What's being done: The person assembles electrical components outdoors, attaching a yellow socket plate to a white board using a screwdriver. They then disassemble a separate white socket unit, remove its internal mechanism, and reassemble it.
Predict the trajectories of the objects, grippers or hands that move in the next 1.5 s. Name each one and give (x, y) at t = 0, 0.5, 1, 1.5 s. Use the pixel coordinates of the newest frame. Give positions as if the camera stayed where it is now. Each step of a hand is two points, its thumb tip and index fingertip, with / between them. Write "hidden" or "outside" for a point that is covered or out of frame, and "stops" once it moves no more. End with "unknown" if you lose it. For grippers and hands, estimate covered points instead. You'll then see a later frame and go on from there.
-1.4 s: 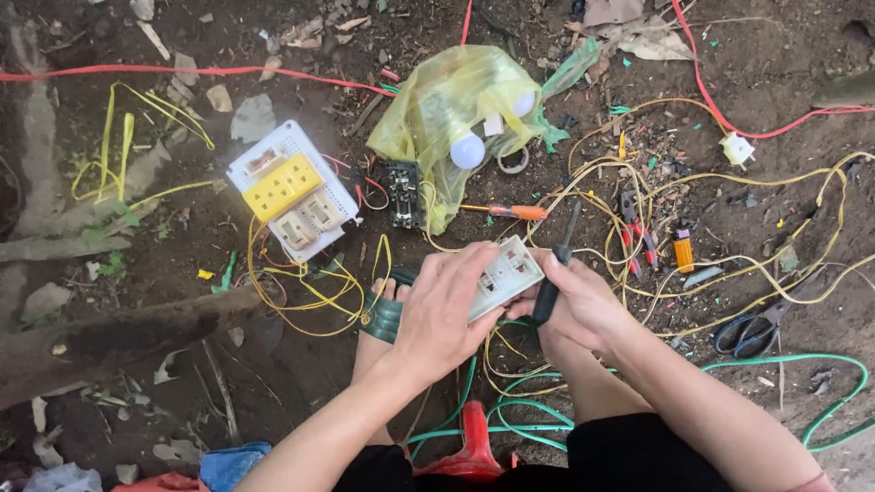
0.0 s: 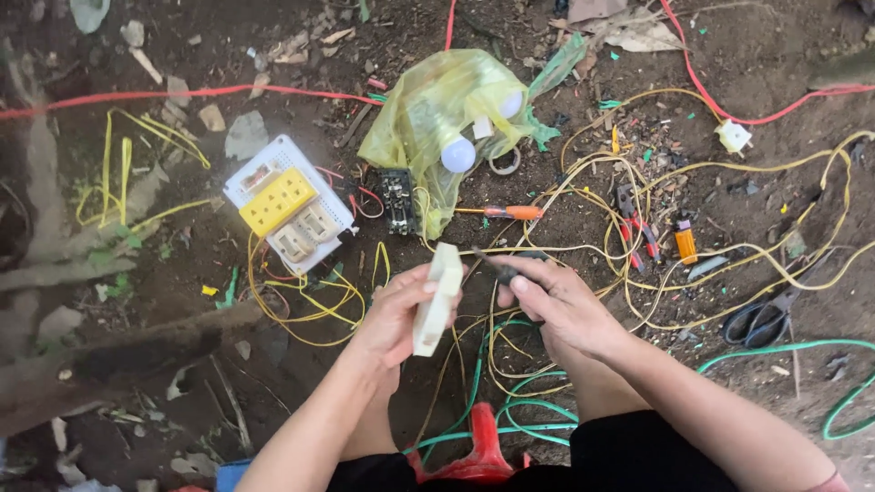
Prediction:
white socket unit: (437, 299) (400, 306) (387, 313) (399, 320)
black-handled screwdriver: (507, 275) (489, 314) (483, 314) (478, 315)
left hand: (435, 285)/(457, 274) (397, 286)/(420, 285) (394, 293)/(404, 305) (406, 305)/(410, 317)
right hand: (523, 281)/(496, 263) (491, 326)/(474, 308) (494, 318)/(469, 297) (483, 324)/(462, 299)

